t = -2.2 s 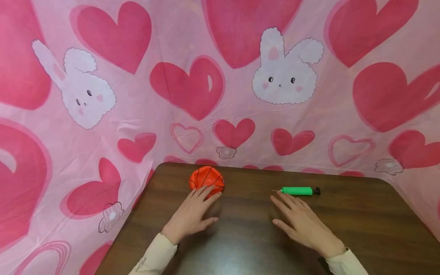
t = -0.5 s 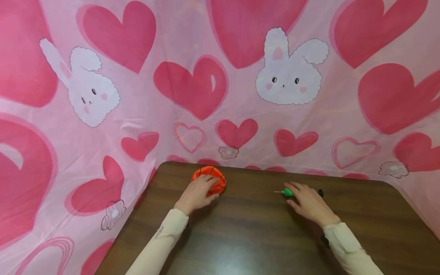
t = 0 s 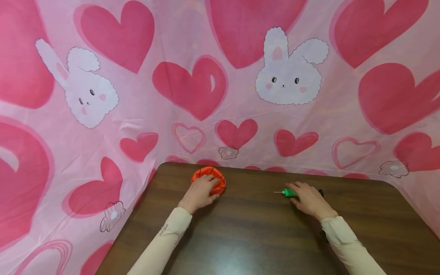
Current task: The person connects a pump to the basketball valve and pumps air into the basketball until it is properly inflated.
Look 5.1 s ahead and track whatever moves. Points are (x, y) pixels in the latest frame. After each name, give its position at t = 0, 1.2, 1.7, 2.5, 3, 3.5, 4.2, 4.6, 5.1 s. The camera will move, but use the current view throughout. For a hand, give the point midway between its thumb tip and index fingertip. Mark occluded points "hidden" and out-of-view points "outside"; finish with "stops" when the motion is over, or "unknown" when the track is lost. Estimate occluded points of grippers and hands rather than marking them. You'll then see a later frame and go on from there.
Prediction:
small orange basketball: (208, 181) (209, 181) (214, 188) (229, 221) (234, 218) (236, 218) stops
green hand pump with black plunger: (301, 193) (299, 194) (295, 198) (277, 212) (278, 216) (281, 218) (282, 211) (279, 207) (272, 203)
left hand: (220, 190) (218, 190) (225, 195) (239, 215) (244, 219) (247, 217) (245, 216) (247, 214) (244, 210)
right hand: (289, 195) (290, 197) (284, 200) (267, 215) (268, 218) (279, 222) (288, 213) (288, 206) (282, 203)

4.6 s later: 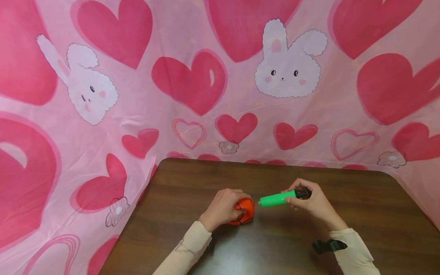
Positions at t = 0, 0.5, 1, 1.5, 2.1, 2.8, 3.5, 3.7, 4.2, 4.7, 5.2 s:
small orange basketball: (239, 211) (239, 208) (239, 207) (239, 209) (239, 207) (238, 208) (236, 206) (234, 205) (226, 198) (223, 200) (223, 200)
green hand pump with black plunger: (280, 199) (274, 196) (272, 195) (267, 198) (268, 197) (269, 195) (270, 195) (271, 196) (263, 194) stops
left hand: (248, 207) (246, 203) (246, 202) (248, 204) (248, 204) (245, 204) (246, 203) (245, 201) (238, 193) (259, 195) (270, 199)
right hand: (289, 198) (283, 195) (280, 194) (275, 196) (275, 195) (277, 194) (279, 193) (281, 195) (279, 197) (280, 198) (286, 195)

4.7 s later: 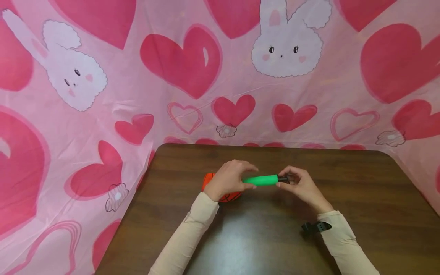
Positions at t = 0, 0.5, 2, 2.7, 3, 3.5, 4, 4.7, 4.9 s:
left hand: (258, 181) (268, 184) stops
right hand: (279, 182) (284, 180) (321, 176) (319, 177) (311, 177) (290, 179) stops

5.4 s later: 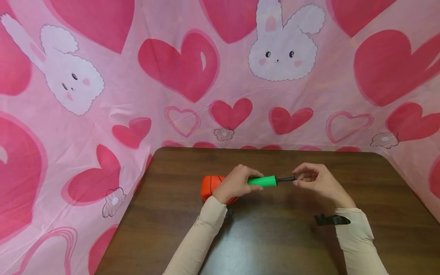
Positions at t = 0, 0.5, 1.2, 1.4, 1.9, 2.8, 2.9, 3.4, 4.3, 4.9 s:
right hand: (296, 180) (314, 177) (318, 178) (315, 178) (295, 181) (285, 184) (285, 184) (286, 184) (319, 178) (312, 179)

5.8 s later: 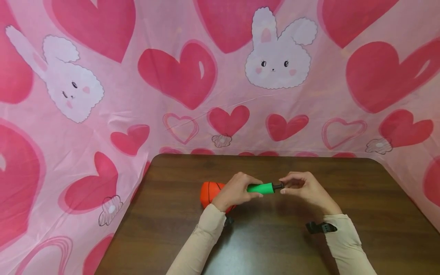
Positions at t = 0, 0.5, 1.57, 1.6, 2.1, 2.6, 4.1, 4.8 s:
right hand: (281, 188) (283, 190) (313, 183) (314, 183) (314, 183) (299, 183) (283, 190) (313, 182)

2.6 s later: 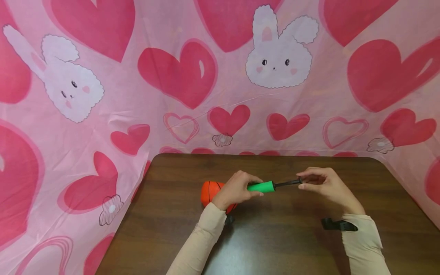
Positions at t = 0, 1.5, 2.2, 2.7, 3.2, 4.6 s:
right hand: (300, 183) (284, 189) (314, 182) (315, 182) (298, 185) (287, 188)

